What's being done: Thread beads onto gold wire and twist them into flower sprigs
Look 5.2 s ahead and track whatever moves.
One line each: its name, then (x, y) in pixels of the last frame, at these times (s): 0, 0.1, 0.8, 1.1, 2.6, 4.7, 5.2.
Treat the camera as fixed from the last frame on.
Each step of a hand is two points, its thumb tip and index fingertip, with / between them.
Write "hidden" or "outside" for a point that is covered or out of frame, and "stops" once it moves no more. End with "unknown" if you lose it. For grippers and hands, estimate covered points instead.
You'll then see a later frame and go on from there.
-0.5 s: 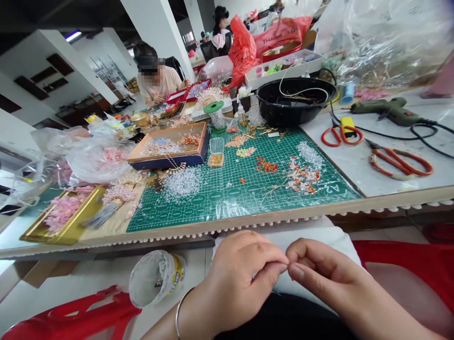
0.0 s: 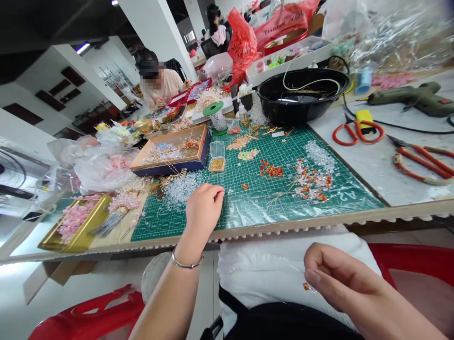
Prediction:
gold wire with orange and clear beads: (308, 285) (305, 283) (302, 307) (308, 336) (312, 295) (300, 284) hidden
left hand: (221, 193)/(227, 194) (225, 192)/(229, 194) (287, 269)/(276, 264) (300, 303)/(287, 293) (261, 198)/(263, 202) (254, 204)/(258, 211) (225, 164)/(223, 158)
right hand: (301, 264)/(316, 290) (297, 266)/(315, 290) (294, 274)/(323, 303) (295, 299)/(332, 330) (305, 258)/(328, 290) (297, 260)/(310, 285) unknown

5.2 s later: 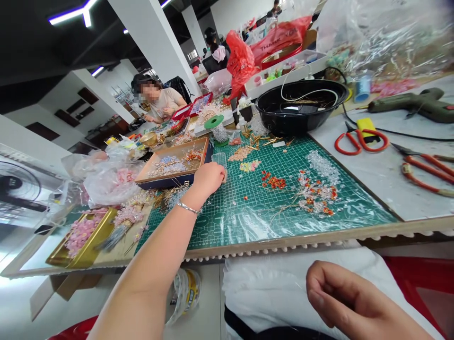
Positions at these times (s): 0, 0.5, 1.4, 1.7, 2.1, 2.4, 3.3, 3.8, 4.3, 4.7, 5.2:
gold wire with orange and clear beads: hidden hidden outside outside outside outside (282, 325) outside outside outside outside
left hand: (228, 176)/(225, 170) (247, 194)/(246, 199) outside outside outside outside (316, 338)/(320, 323) outside/(292, 332) outside outside outside

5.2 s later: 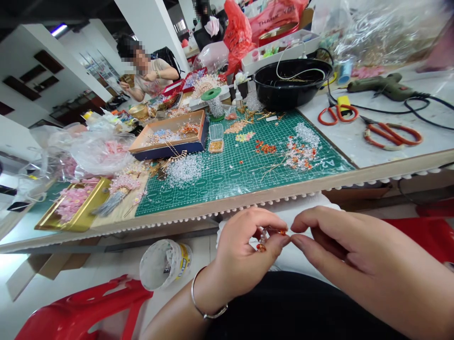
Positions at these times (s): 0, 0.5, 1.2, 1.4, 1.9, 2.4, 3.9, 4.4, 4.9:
gold wire with orange and clear beads: (277, 232) (289, 228) (297, 232) (295, 232) (296, 235) (299, 236) (290, 231) stops
left hand: (290, 237)/(288, 232) (281, 236)/(280, 212) (294, 227)/(293, 229) (293, 228)/(291, 229) (294, 232)/(291, 230) (296, 232)/(292, 232) (290, 224)/(289, 227) (288, 223)/(287, 227) (292, 226)/(294, 228)
right hand: (298, 238)/(305, 251) (309, 235)/(307, 244) (308, 238)/(310, 244) (312, 241)/(315, 250) (315, 244)/(321, 260) (316, 245)/(323, 260) (293, 235)/(303, 249) (297, 241)/(302, 257) (294, 240)/(296, 252)

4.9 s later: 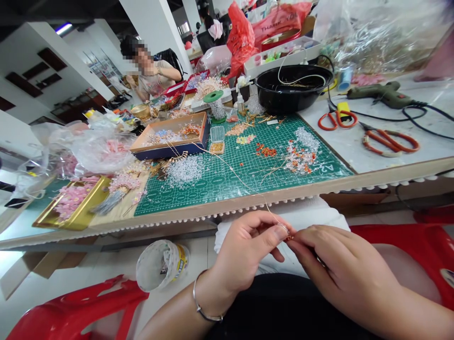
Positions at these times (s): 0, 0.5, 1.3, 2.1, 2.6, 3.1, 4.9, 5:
gold wire with orange and clear beads: (289, 236) (289, 237) (294, 244) (292, 246) (282, 230) (285, 231) (289, 255) (289, 253)
left hand: (290, 229)/(293, 231) (297, 239)/(296, 248) (304, 249)/(298, 256) (301, 249)/(297, 257) (284, 223)/(285, 230) (284, 225)/(287, 227) (290, 242)/(286, 247) (289, 242)/(284, 247)
right hand: (293, 243)/(294, 255) (299, 225)/(283, 222) (293, 235)/(300, 246) (336, 173)/(333, 176) (281, 237)/(282, 257) (282, 239)/(302, 258) unknown

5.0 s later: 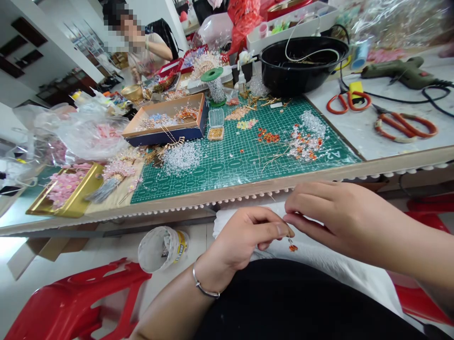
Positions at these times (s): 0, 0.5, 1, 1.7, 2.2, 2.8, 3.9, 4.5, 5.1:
gold wire with orange and clear beads: (292, 243) (294, 243) (294, 237) (296, 245) (299, 257) (296, 222) hidden (298, 190) (304, 200)
left hand: (292, 231)/(287, 237) (295, 237)/(286, 241) (298, 227)/(290, 239) (307, 243)/(294, 238) (307, 256)/(301, 253) (292, 234)/(291, 209) (231, 151)/(235, 155) (286, 172)/(284, 185) (292, 185)/(294, 194)
right hand: (291, 213)/(297, 223) (280, 204)/(303, 221) (300, 198)/(334, 220) (325, 220)/(362, 241) unknown

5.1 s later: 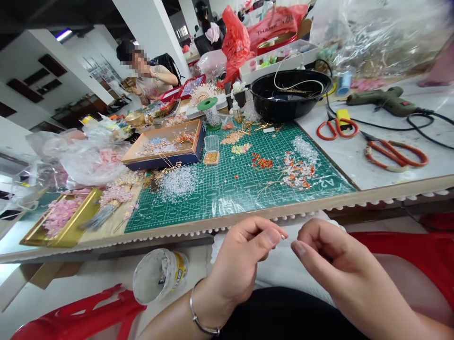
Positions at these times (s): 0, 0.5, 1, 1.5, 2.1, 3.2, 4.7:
gold wire with orange and clear beads: (295, 246) (287, 251) (291, 250) (286, 252) (294, 266) (295, 253) (296, 260)
left hand: (281, 231)/(284, 238) (286, 249)/(282, 254) (223, 179)/(228, 182) (235, 185)/(237, 188) (282, 238)/(273, 235) (244, 182)/(248, 184) (292, 260)/(273, 252)
right hand: (289, 240)/(308, 262) (283, 245)/(289, 261) (285, 232)/(300, 253) (282, 231)/(294, 250) (285, 243)/(302, 263) (290, 226)/(296, 246) (292, 255)/(309, 281)

